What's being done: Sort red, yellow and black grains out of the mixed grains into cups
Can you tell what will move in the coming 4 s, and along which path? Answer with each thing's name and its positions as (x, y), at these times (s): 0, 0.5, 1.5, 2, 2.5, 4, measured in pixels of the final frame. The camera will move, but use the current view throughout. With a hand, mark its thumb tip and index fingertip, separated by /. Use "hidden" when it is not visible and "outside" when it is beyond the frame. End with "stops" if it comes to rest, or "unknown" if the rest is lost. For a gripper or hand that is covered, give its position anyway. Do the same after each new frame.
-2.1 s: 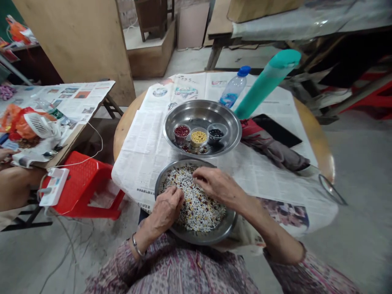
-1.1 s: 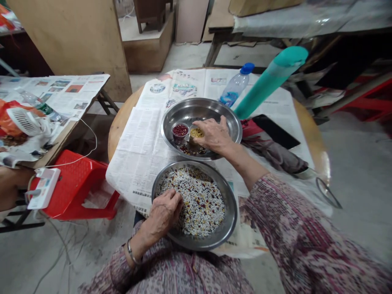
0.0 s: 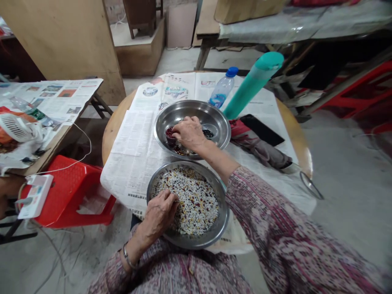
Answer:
left hand: (176, 202)/(177, 203) (176, 202)/(177, 203) (183, 194)/(186, 197) (176, 179)/(180, 178) (176, 189)/(178, 176) (179, 204)/(183, 202)
right hand: (173, 132)/(171, 134) (176, 137)/(174, 141) (196, 190)/(191, 189) (189, 203)/(187, 197) (194, 181)/(193, 172) (191, 196)/(185, 195)

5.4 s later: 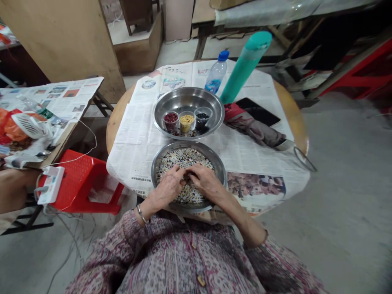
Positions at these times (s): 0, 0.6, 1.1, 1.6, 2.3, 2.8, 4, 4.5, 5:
black grain: hidden hidden (197, 150) (203, 116) (200, 115) hidden hidden hidden hidden
left hand: (184, 180)/(187, 176) (179, 169)/(181, 168) (184, 173)/(190, 174) (183, 173)/(187, 174) (183, 173)/(187, 174) (175, 180)/(177, 175) (179, 190)/(181, 184) (184, 173)/(183, 157) (186, 197)/(187, 196)
right hand: (192, 174)/(184, 172) (191, 183)/(184, 176) (200, 150)/(196, 151) (203, 114)/(203, 115) (200, 113)/(200, 116) (188, 180)/(188, 184) (189, 186)/(185, 179) (188, 166)/(188, 158) (195, 195)/(192, 194)

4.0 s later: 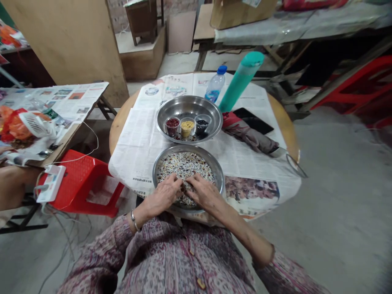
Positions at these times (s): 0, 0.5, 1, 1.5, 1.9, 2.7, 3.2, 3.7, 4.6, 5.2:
red grain: hidden hidden hidden hidden hidden hidden hidden (191, 163) (171, 124) hidden
left hand: (179, 191)/(181, 185) (183, 175)/(183, 160) (185, 197)/(186, 197) (177, 172)/(178, 166) (180, 171)/(185, 171) (172, 186)/(179, 188) (180, 182)/(184, 185) (179, 176)/(182, 179) (178, 175)/(178, 180) (178, 175)/(179, 178)
right hand: (189, 188)/(185, 181) (188, 168)/(188, 161) (194, 196)/(191, 195) (196, 170)/(195, 166) (192, 170)/(186, 170) (184, 181)/(179, 177) (190, 180)/(186, 180) (192, 164)/(189, 166) (172, 123)/(170, 123) (187, 169)/(184, 170)

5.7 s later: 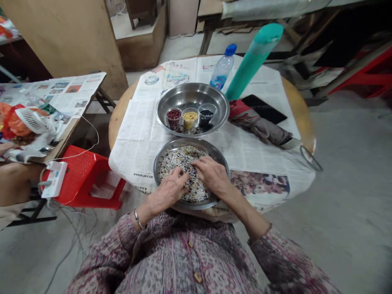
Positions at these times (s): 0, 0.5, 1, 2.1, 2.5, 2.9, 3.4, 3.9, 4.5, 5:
left hand: (187, 186)/(189, 181) (191, 166)/(196, 165) (178, 162)/(183, 161) (191, 174)/(194, 176) (169, 173)/(175, 168) (183, 174)/(191, 176) (176, 168)/(178, 167) (189, 168)/(193, 170) (178, 187)/(183, 185) (174, 165)/(177, 164)
right hand: (197, 167)/(191, 168) (199, 178)/(196, 174) (193, 169)/(188, 168) (211, 169)/(201, 163) (182, 186)/(178, 185) (204, 168)/(202, 167) (193, 184)/(188, 183) (202, 176)/(197, 172) (199, 172)/(193, 173) (197, 182)/(187, 181)

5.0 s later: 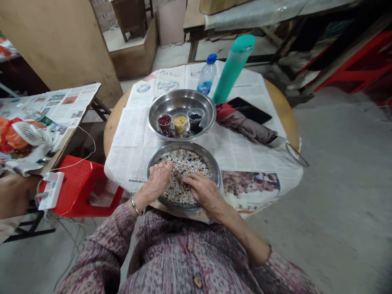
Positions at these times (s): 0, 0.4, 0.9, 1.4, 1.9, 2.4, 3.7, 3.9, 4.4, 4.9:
yellow grain: hidden (182, 128) (183, 119) hidden hidden hidden hidden hidden hidden hidden
left hand: (167, 170)/(171, 169) (179, 131)/(181, 134) (180, 120)/(182, 122) (184, 126)/(184, 129) (180, 176)/(179, 177) (174, 179)/(180, 178) (174, 195)/(178, 198) (175, 191)/(176, 190) (177, 177)/(181, 177) (180, 169)/(184, 170)
right hand: (191, 185)/(181, 185) (193, 179)/(189, 178) (193, 178)/(188, 177) (193, 177)/(189, 177) (197, 177)/(191, 172) (188, 177)/(182, 174) (165, 179)/(162, 178) (177, 170)/(175, 174) (189, 185)/(186, 186) (191, 175)/(186, 172)

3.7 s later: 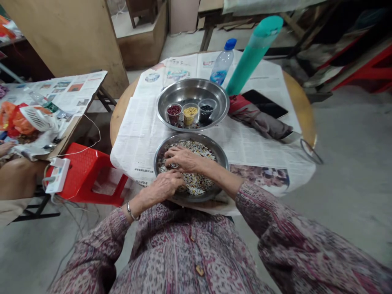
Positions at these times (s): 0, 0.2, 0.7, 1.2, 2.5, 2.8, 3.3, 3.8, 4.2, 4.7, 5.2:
left hand: (179, 184)/(183, 188) (181, 181)/(182, 180) (183, 167)/(187, 168) (186, 160)/(191, 161) (178, 184)/(179, 183) (184, 169)/(191, 170) (169, 161)/(177, 159) (171, 160)/(177, 159) (195, 188)/(200, 180) (177, 165)/(180, 165) (185, 162)/(190, 161)
right hand: (171, 169)/(168, 169) (183, 161)/(181, 165) (195, 176)/(191, 177) (197, 167)/(192, 164) (199, 184)/(198, 186) (198, 165)/(193, 165) (184, 171)/(178, 172) (192, 164)/(186, 165) (206, 168)/(198, 166) (201, 167)/(195, 163) (201, 158)/(192, 155)

